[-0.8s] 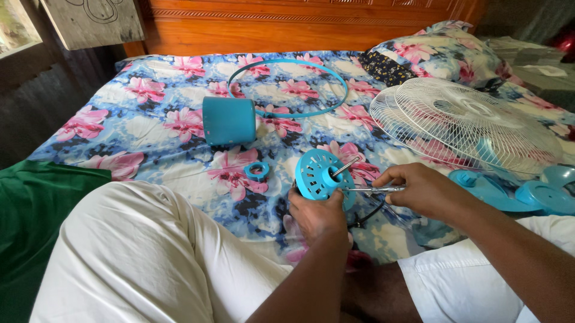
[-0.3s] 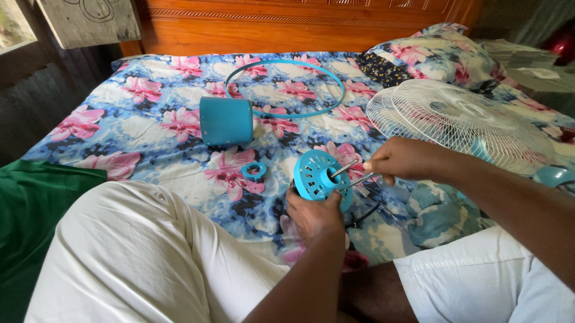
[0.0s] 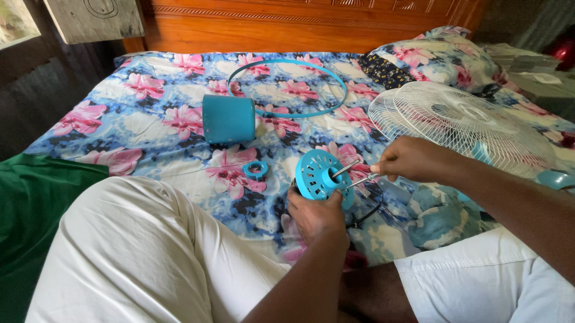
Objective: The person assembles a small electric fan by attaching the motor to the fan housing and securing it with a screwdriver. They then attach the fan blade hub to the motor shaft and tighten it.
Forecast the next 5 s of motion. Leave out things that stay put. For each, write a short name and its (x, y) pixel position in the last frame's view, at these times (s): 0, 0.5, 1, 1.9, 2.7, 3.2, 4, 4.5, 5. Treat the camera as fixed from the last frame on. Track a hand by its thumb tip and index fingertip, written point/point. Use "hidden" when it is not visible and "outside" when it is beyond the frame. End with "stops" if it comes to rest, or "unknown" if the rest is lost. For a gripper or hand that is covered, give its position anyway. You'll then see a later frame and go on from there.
right hand: (374, 174)/(384, 178) (371, 184)/(377, 176) (372, 172)/(392, 185) (374, 177)/(383, 184) (374, 187)/(384, 189) (373, 184)/(385, 192) (377, 186)/(385, 180) (375, 180)/(388, 187) (370, 191)/(377, 182)

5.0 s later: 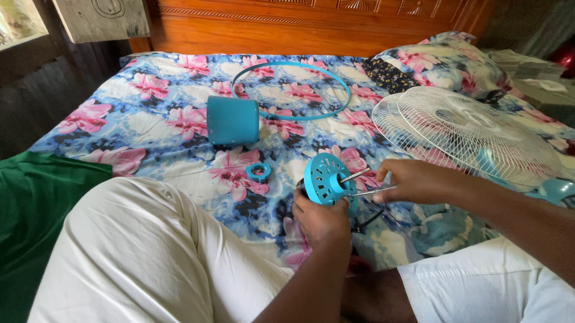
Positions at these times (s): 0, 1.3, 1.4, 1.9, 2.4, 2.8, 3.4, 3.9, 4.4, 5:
slim screwdriver: (376, 190) (360, 203) (358, 205) (374, 162) (316, 172) (315, 171) (312, 168) (314, 162) (357, 124) (344, 172)
left hand: (347, 200)/(296, 190) (321, 186)/(305, 179) (319, 186)/(306, 180) (328, 188)/(296, 181) (326, 187)/(294, 183) (327, 183)/(294, 181) (325, 184)/(294, 182) (322, 178)/(295, 180) (320, 182)/(301, 180) (321, 184)/(299, 180)
right hand: (376, 195)/(384, 186) (364, 233)/(365, 229) (363, 234)/(366, 231) (359, 165)/(358, 170) (324, 183)/(320, 176) (325, 184)/(321, 175) (322, 182)/(324, 174) (324, 180)/(325, 171) (352, 134)/(354, 130) (361, 178)/(354, 174)

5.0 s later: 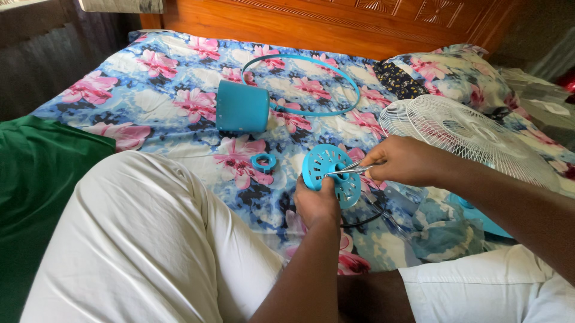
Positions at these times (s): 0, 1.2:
right hand: (372, 176)/(364, 172) (369, 165)/(389, 179)

